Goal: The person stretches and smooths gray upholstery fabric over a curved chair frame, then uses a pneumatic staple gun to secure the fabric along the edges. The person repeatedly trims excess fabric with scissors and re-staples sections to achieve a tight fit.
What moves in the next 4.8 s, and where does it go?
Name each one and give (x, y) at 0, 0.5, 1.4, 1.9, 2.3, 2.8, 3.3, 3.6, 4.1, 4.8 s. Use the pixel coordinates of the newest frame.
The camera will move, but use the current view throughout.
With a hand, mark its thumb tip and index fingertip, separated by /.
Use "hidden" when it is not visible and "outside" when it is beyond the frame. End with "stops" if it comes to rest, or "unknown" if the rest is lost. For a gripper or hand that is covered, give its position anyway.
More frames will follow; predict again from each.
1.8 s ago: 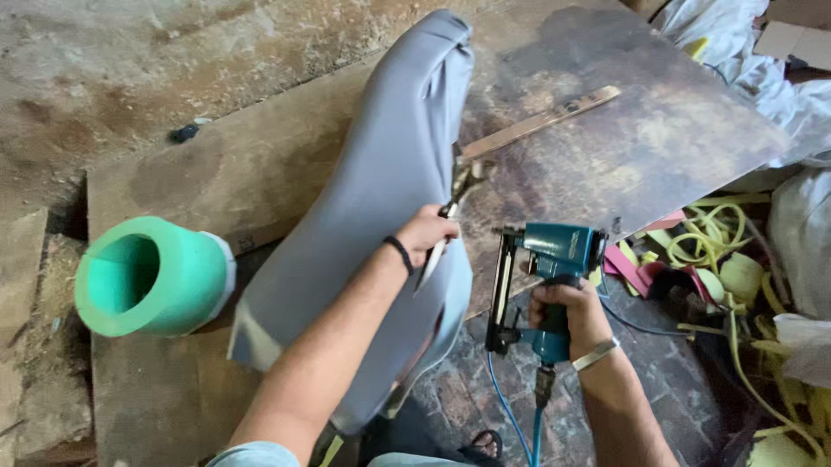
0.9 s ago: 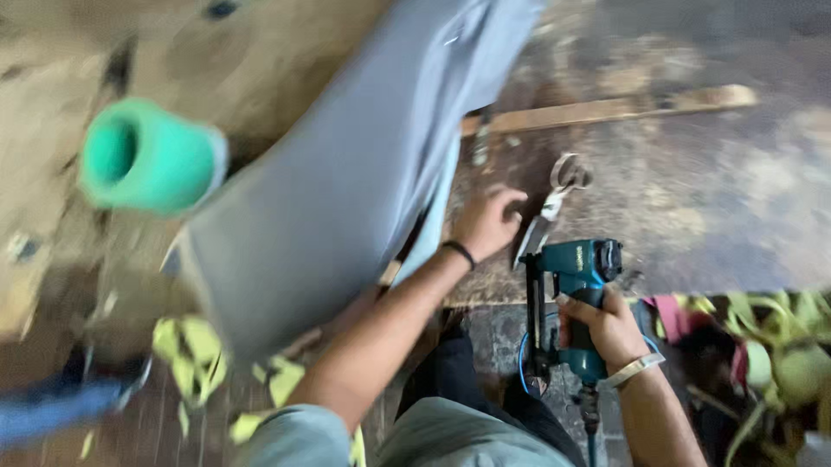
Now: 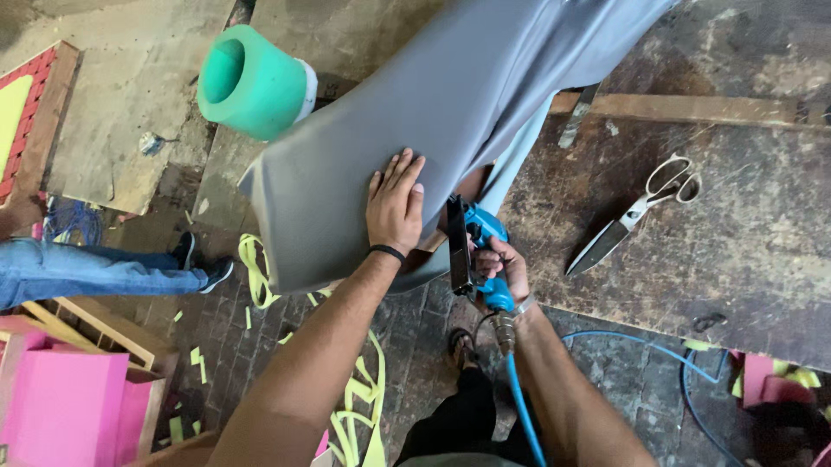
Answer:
gray upholstered curved chair frame: (435, 117) (423, 126) (428, 112) (431, 101) (406, 133) (401, 126) (401, 129) (399, 120) (396, 136) (396, 141)
blue pneumatic staple gun: (480, 253) (484, 247) (621, 231) outside (816, 172) stops
large metal scissors: (635, 214) (635, 214) (635, 214) (635, 214) (635, 214) (623, 193) (810, 178) (771, 97) (743, 136) (698, 145)
gray fabric offcut: hidden hidden hidden hidden hidden hidden hidden (545, 156) (529, 190) (521, 214)
left hand: (417, 185)/(421, 158) (416, 186)/(423, 163) (469, 181)/(424, 128) (472, 143)/(457, 91) (380, 209)/(403, 153) (556, 179)/(560, 158) (641, 111)/(629, 94) (663, 119)/(660, 106) (666, 155)/(661, 157) (673, 185)/(667, 184)
right hand: (489, 226)/(465, 233) (483, 246)/(468, 252) (611, 262)/(630, 216) (804, 222)/outside (700, 183)/(668, 177) (674, 185)/(662, 176) outside (824, 132)/(817, 130) (810, 172)/outside (770, 190)/(790, 192)

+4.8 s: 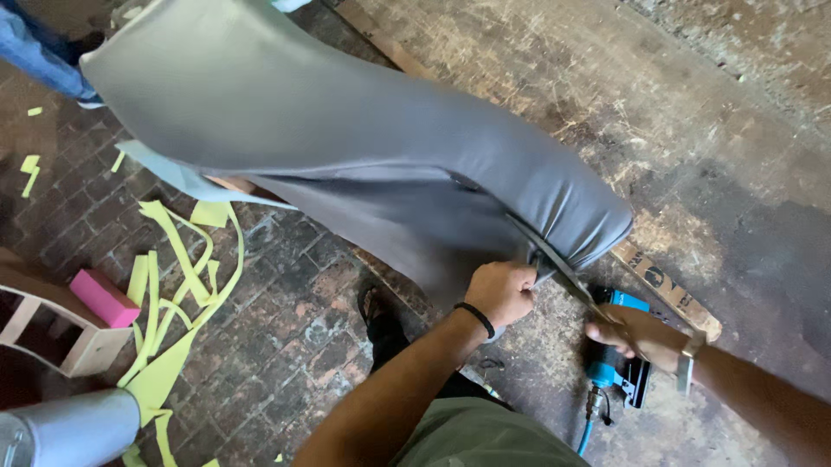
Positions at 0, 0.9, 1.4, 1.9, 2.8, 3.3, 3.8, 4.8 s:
gray upholstered curved chair frame: (357, 130) (324, 116) (307, 109) (302, 106) (314, 111) (281, 92) (265, 89) (259, 93)
large metal scissors: (565, 272) (505, 213) (471, 192) (429, 177) (378, 184) (360, 183) (315, 182) (222, 168)
gray fabric offcut: (422, 246) (439, 248) (445, 253) (451, 264) (448, 284) (434, 286) (434, 289) (416, 303)
left hand: (528, 291)/(526, 288) (496, 306)/(487, 302) (486, 307)/(476, 295) (470, 323)/(462, 310) (364, 205)/(357, 207) (345, 211)/(347, 218) (336, 228)/(336, 233) (325, 256)/(332, 254)
right hand: (580, 330)/(591, 338) (523, 247)/(554, 257) (502, 227)/(538, 227) (458, 207)/(482, 201) (411, 209)/(436, 210) (394, 212)/(412, 213) (339, 210)/(363, 201) (265, 200)/(302, 201)

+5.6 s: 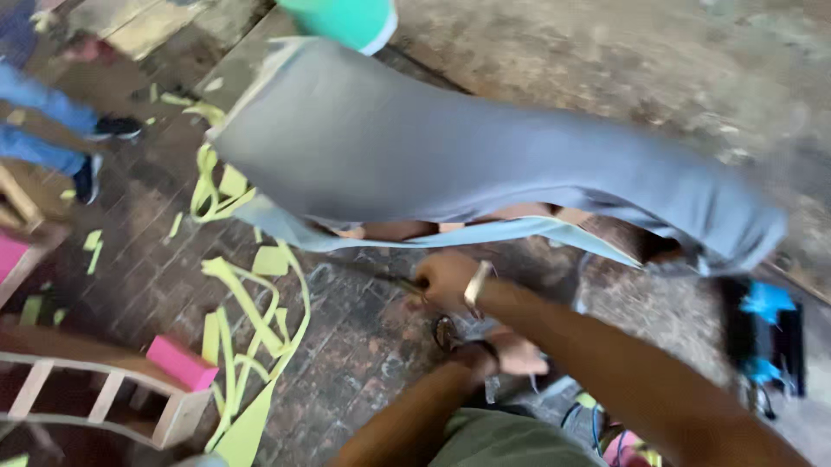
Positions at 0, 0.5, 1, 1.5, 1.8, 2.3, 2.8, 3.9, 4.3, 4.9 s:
gray upholstered curved chair frame: (480, 162) (480, 162) (480, 162) (479, 179) (524, 170) (533, 160) (494, 156) (753, 127) (673, 208) (476, 136)
large metal scissors: (396, 280) (593, 404) (683, 407) (728, 368) (740, 310) (702, 310) stops
gray fabric offcut: (532, 387) (567, 409) (545, 396) (470, 361) stops
left hand: (542, 367)/(536, 355) (560, 425)/(576, 406) (566, 366)/(577, 342) (694, 255)/(712, 208) (724, 232)/(734, 185) (670, 218)/(671, 191) (517, 154)/(519, 166) (673, 234)/(709, 221) (554, 229)/(572, 220) (325, 185)/(352, 176)
right hand: (409, 306)/(423, 295) (568, 441)/(579, 460) (626, 418)/(613, 440) (672, 375)/(657, 392) (690, 323)/(685, 343) (766, 245)/(753, 244) (664, 135)/(631, 126) outside (801, 368)/outside (418, 279)/(481, 218)

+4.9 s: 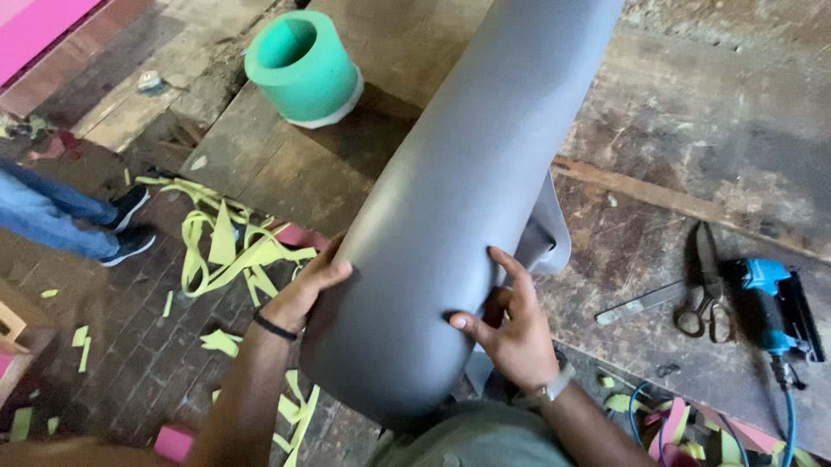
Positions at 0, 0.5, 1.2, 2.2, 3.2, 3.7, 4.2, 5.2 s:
gray upholstered curved chair frame: (474, 175) (451, 133) (443, 122) (488, 134) (487, 133) (489, 134) (461, 130) (449, 134)
blue pneumatic staple gun: (774, 305) (774, 305) (774, 305) (774, 305) (774, 305) (774, 305) (774, 305) (765, 321)
left hand: (345, 249)/(362, 233) (325, 254)/(361, 250) (367, 244)/(410, 249) (596, 262)/(622, 275) (653, 240)/(645, 246) (647, 242)/(643, 245) (601, 286)/(596, 292) (578, 298)/(575, 300)
right hand: (452, 322)/(499, 251) (393, 272)/(382, 240) (471, 224)/(468, 231) (623, 287)/(624, 283) (633, 268)/(626, 294) (631, 295)/(628, 300) (634, 294)/(634, 297) (717, 329)/(781, 326)

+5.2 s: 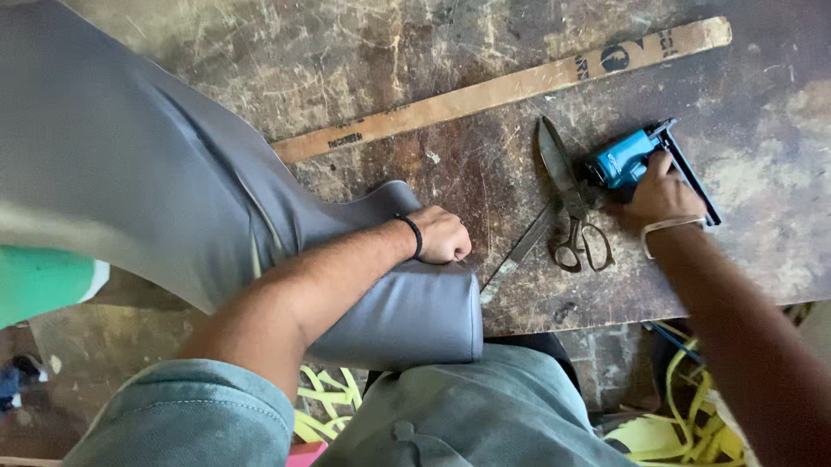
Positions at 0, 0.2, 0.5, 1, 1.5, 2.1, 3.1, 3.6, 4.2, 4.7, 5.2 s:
gray upholstered curved chair frame: (182, 182) (168, 181) (176, 190) (175, 190) (167, 185) (169, 215) (175, 190) (151, 192) (199, 195) (239, 231) (274, 224)
blue pneumatic staple gun: (649, 166) (653, 143) (542, 222) (519, 223) (564, 131) stops
left hand: (450, 256)/(449, 258) (450, 258)/(450, 259) (458, 261)/(454, 260) (453, 261)/(450, 261) (453, 251)/(455, 252) (259, 286)/(195, 288) (153, 332)/(106, 323) (213, 355)/(130, 364) (157, 329)/(140, 309) (275, 234)/(288, 211) (281, 238)/(298, 222)
right hand: (602, 205)/(669, 160) (631, 179)/(682, 142) (531, 222)/(539, 230) (501, 232)/(515, 240) (574, 174)/(590, 146) (369, 267)/(357, 218) (270, 323)/(256, 279) (224, 323)/(228, 282) (302, 325)/(296, 286) (291, 347)/(289, 333) (329, 320)/(332, 310)

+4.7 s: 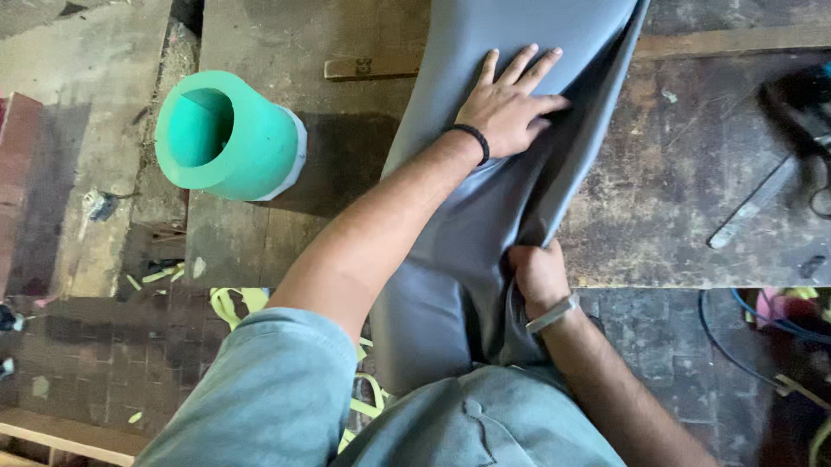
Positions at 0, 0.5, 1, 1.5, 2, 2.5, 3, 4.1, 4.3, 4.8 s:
gray upholstered curved chair frame: (513, 117) (514, 137) (494, 115) (504, 116) (517, 68) (504, 65) (453, 70) (449, 76) (445, 76) (439, 79)
left hand: (548, 125)/(566, 104) (538, 138)/(562, 123) (408, 213)/(384, 172) (461, 225)/(475, 183) (451, 211)/(454, 157) (481, 229)/(430, 196) (375, 249)/(336, 210) (403, 267)/(394, 256) (404, 267)/(399, 260) (411, 251)/(406, 248)
right hand: (517, 256)/(515, 242) (525, 257)/(524, 251) (492, 244)/(493, 232) (514, 237)/(499, 227) (529, 227)/(531, 207) (538, 236)/(534, 227) (441, 262)/(441, 247) (420, 224)/(391, 214) (449, 238)/(445, 242) (410, 220)/(409, 220)

